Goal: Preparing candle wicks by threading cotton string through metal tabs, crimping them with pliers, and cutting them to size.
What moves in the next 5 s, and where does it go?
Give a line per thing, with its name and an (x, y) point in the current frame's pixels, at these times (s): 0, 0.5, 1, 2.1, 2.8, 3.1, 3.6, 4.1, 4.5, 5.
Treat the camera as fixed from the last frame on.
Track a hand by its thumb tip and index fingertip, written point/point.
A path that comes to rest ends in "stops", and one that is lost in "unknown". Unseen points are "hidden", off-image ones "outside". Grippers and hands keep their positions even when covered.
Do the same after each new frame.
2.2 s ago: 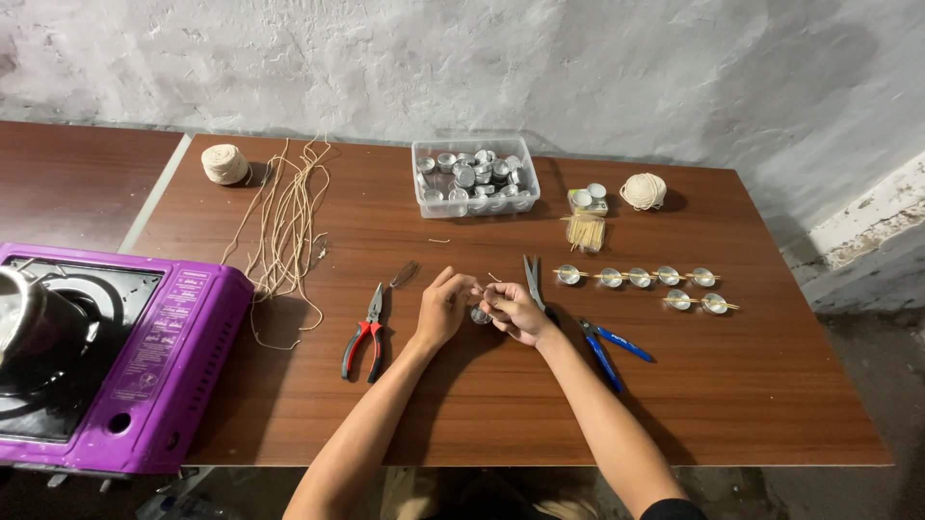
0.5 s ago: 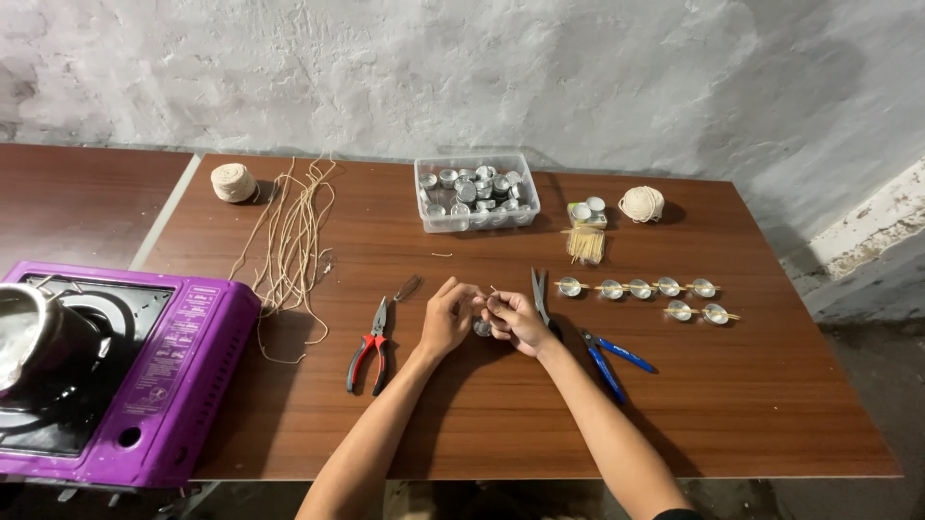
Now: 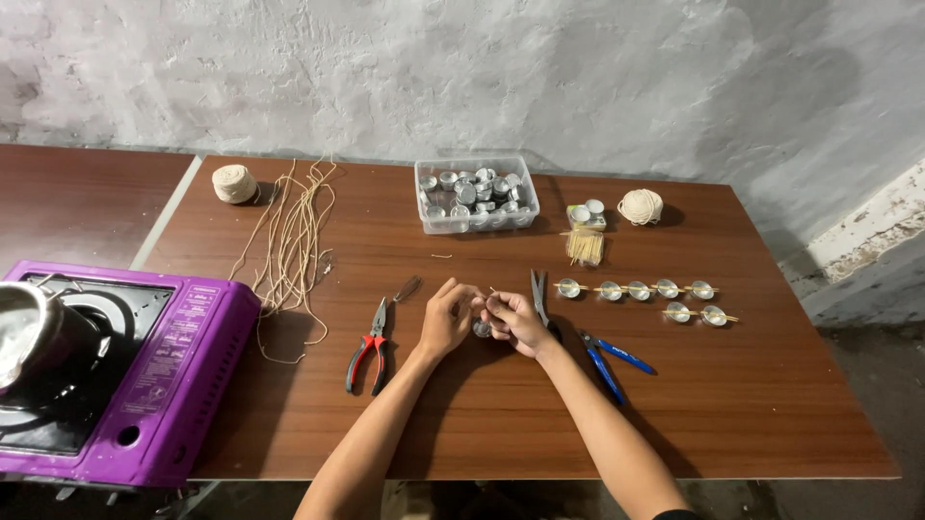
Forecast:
pair of wooden toothpicks: (496, 299) (483, 294) (485, 294) (500, 296) (509, 279) (497, 282) (515, 274) (504, 282) (492, 286) (484, 278)
left hand: (481, 297)/(481, 298) (478, 293)/(476, 294) (480, 293)/(470, 303) (470, 299)/(466, 288) (466, 266)/(466, 263) (498, 290)/(495, 283) (439, 257)/(436, 253) (500, 277)/(497, 273) (487, 281)/(488, 279) (475, 275)/(477, 273)
right hand: (484, 298)/(484, 307) (487, 299)/(484, 296) (490, 292)/(486, 293) (497, 296)/(496, 292) (513, 287)/(513, 278) (504, 289)/(503, 282) (522, 280)/(523, 273) (506, 285)/(507, 277) (495, 290)/(496, 284) (512, 301)/(506, 289)

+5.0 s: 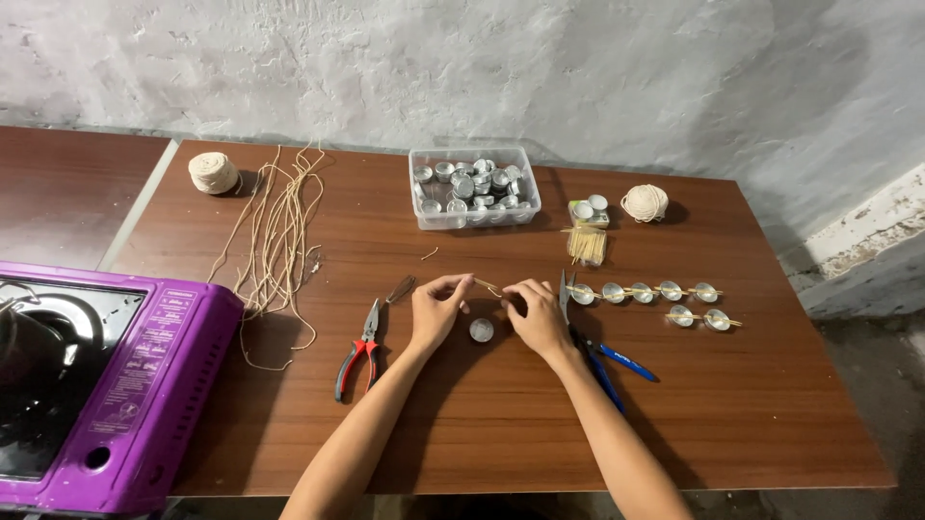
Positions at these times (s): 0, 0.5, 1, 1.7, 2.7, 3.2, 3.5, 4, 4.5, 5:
left hand: (471, 279)/(473, 276) (466, 278)/(464, 278) (475, 282)/(472, 280) (483, 289)/(482, 288) stops
right hand: (509, 304)/(504, 291) (503, 290)/(502, 290) (510, 282)/(507, 279) (494, 290)/(494, 284) stops

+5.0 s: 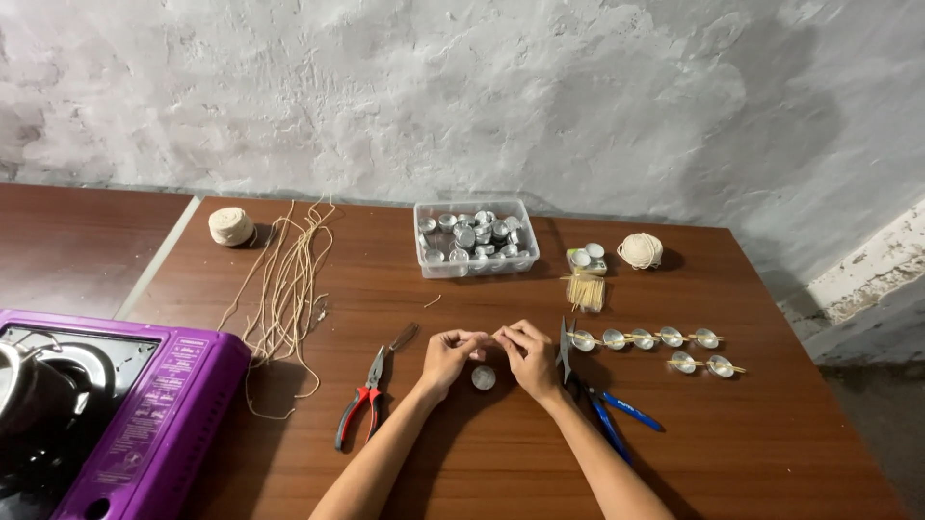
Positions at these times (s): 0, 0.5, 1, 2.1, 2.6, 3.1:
pair of wooden toothpicks: (490, 337) (493, 335) (488, 335) (483, 363) stops
left hand: (488, 338)/(485, 337) (489, 334)/(486, 334) (487, 334)/(485, 334) (465, 363)/(466, 363) (462, 377)/(463, 381) (468, 372)/(466, 377)
right hand: (497, 335)/(496, 333) (499, 334)/(497, 333) (498, 334)/(495, 334) (495, 362)/(492, 360) (499, 373)/(495, 374) (499, 374)/(496, 371)

